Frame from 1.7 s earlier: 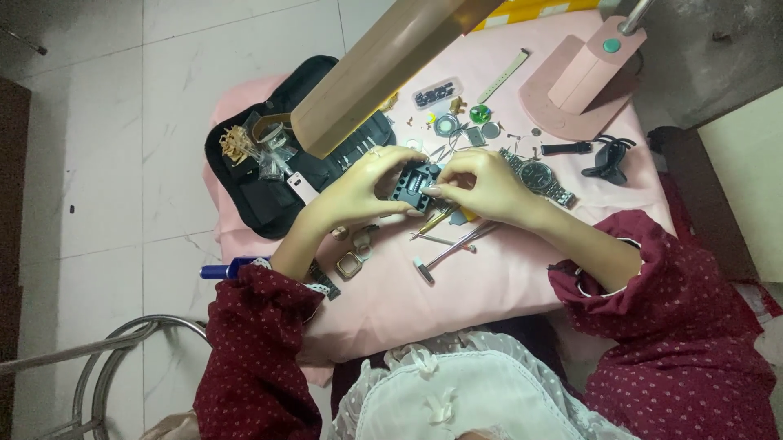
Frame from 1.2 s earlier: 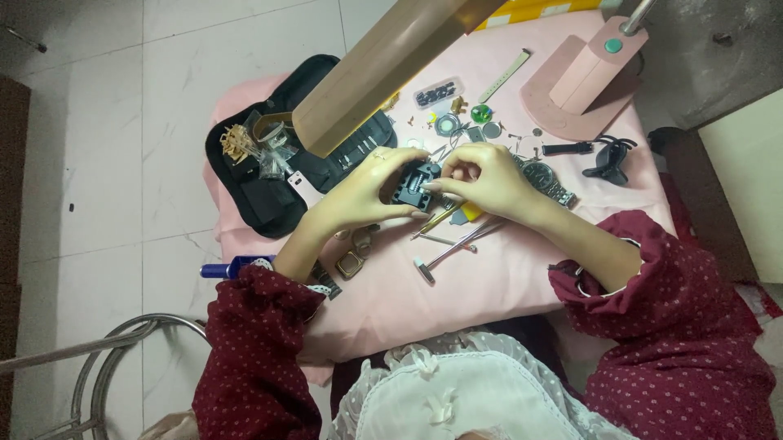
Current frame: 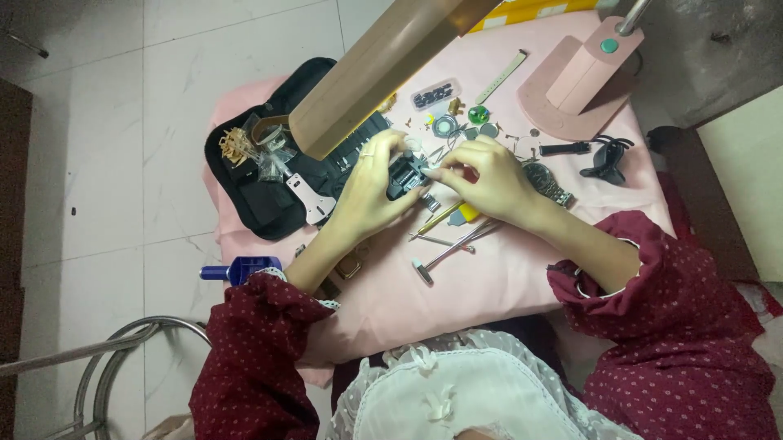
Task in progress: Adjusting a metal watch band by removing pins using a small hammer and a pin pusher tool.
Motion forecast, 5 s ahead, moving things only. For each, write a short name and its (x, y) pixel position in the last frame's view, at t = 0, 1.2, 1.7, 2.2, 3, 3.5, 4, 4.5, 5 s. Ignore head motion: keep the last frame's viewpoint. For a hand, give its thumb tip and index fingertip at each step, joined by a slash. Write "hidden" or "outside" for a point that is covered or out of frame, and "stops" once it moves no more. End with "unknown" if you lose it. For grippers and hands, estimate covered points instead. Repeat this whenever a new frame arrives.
short metal watch band piece: (429, 199) (403, 261) (394, 241) (370, 248) stops
yellow-handled tool: (466, 213) (466, 213) (468, 204) (449, 208) (409, 246) (408, 247) (409, 247) (378, 244) (392, 258)
left hand: (423, 191)/(407, 148) (407, 246)/(408, 233) (427, 289)/(413, 247) (426, 299)/(409, 258) (426, 298)/(407, 257) (426, 298)/(408, 258) (429, 299)/(408, 259) (426, 300)/(413, 262) (423, 301)/(411, 265)
right hand: (433, 171)/(443, 171) (477, 196)/(496, 168) (472, 201)/(487, 180) (450, 235)/(454, 197) (434, 243)/(422, 241) (435, 245)/(421, 240) (431, 243)/(423, 242) (414, 238)/(399, 236) (413, 278)/(400, 247)

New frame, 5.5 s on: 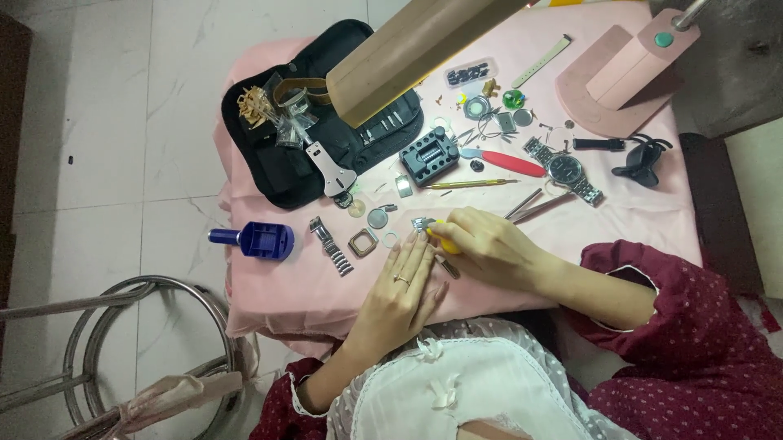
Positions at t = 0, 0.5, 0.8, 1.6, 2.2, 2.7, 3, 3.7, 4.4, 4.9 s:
yellow-handled tool: (443, 240) (431, 244) (423, 234) (420, 216) (418, 226) (424, 222) (430, 228) (442, 206) (442, 234) (431, 239)
small metal hammer: (449, 266) (449, 266) (449, 266) (449, 266) (449, 266) (485, 247) (495, 250) (530, 196) (519, 216) (519, 216)
left hand: (443, 289)/(434, 248) (439, 293)/(435, 256) (430, 293)/(431, 256) (426, 228)/(409, 193) (425, 236)/(424, 232) (426, 227)/(428, 204) (431, 232)/(435, 212) (446, 214)/(446, 190) (441, 238)/(447, 221) (432, 244)/(434, 232)
right hand: (438, 249)/(431, 226) (420, 249)/(432, 236) (415, 248)/(426, 228) (410, 265)/(411, 195) (413, 283)/(380, 184) (530, 237)/(517, 216) (532, 241)/(527, 217) (558, 216)/(579, 187) (671, 364)/(656, 352) unknown

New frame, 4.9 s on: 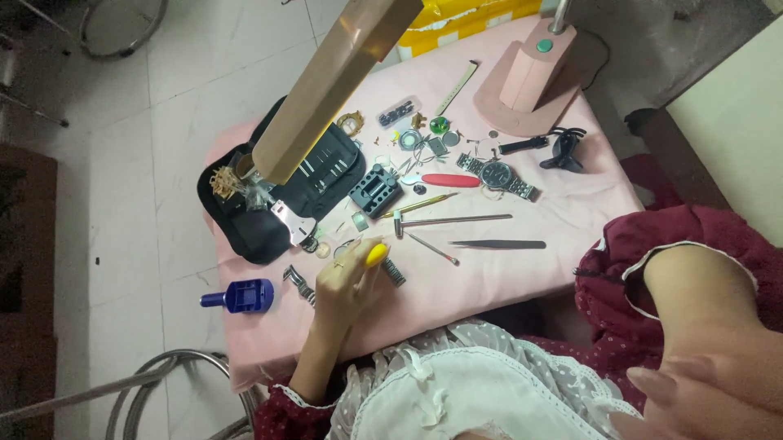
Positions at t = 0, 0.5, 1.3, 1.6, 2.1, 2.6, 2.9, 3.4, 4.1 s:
dark metal tweezers: (500, 244) (500, 244) (500, 244) (500, 244) (479, 249) (461, 253) (451, 255) (467, 227) hidden
thin metal screwdriver with red tip: (433, 248) (433, 248) (433, 248) (420, 241) (426, 243) (432, 245) (442, 247) (459, 250) hidden

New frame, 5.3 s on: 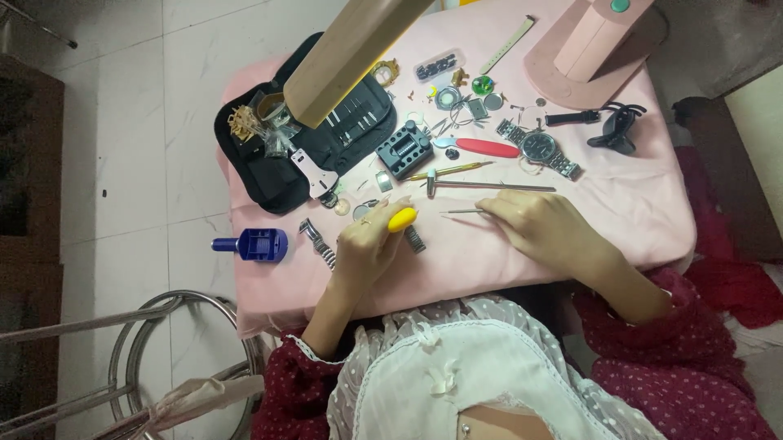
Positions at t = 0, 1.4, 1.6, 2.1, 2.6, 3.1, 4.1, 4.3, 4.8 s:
small metal hammer: (483, 186) (472, 178) (473, 176) (473, 165) (457, 213) (446, 219) (454, 241) (444, 231) (435, 234)
thin metal screwdriver with red tip: (467, 211) (483, 198) stops
right hand: (497, 218)/(482, 211) (481, 197)/(478, 171) (486, 191)/(490, 176) (489, 175)/(485, 175) (490, 211)/(481, 217) (476, 227)/(473, 224) (474, 243)/(470, 235) (471, 240)/(464, 238) (460, 247)/(454, 243)

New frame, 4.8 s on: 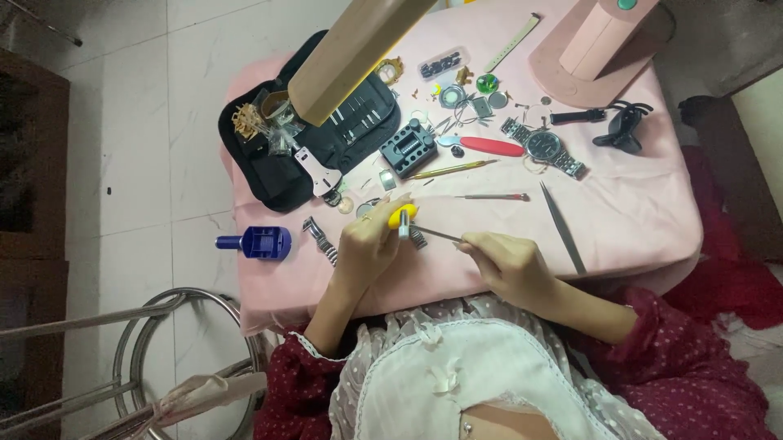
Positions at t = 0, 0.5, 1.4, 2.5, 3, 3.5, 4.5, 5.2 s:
small metal hammer: (438, 233) (437, 233) (442, 264) (445, 229) (444, 217) (444, 225) (437, 232) (446, 247)
right hand: (462, 246)/(457, 242) (463, 245)/(459, 242) (469, 260)/(456, 256) (476, 242)/(477, 270) (470, 228)/(458, 252) (474, 242)/(458, 235) (470, 250)/(454, 243) (470, 250)/(455, 246)

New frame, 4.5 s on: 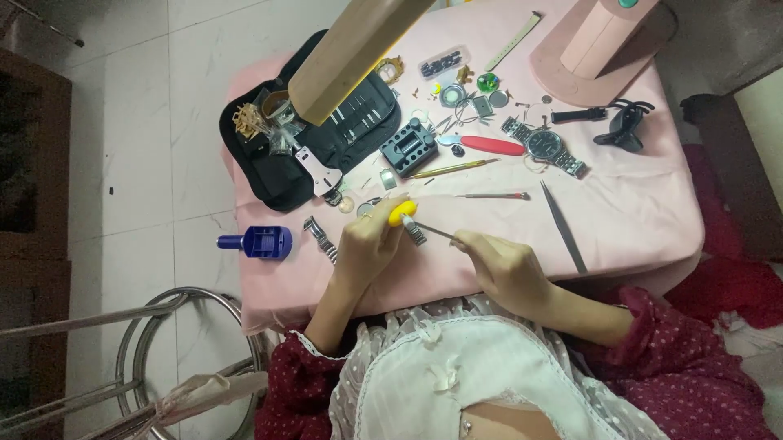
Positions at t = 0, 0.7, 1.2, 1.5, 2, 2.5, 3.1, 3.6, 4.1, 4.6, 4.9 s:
small metal hammer: (438, 232) (447, 248) (441, 237) (444, 222) (445, 217) (442, 215) (446, 232) (448, 234) (444, 217) (451, 242) (439, 226)
right hand: (471, 250)/(455, 244) (471, 250)/(456, 246) (471, 250)/(459, 246) (473, 243)/(459, 241) (478, 239)/(469, 247) (476, 237)/(469, 242) (474, 244)/(464, 243) (475, 244)/(463, 244) (471, 228)/(462, 237) (464, 240)/(453, 236) (468, 242)/(456, 238)

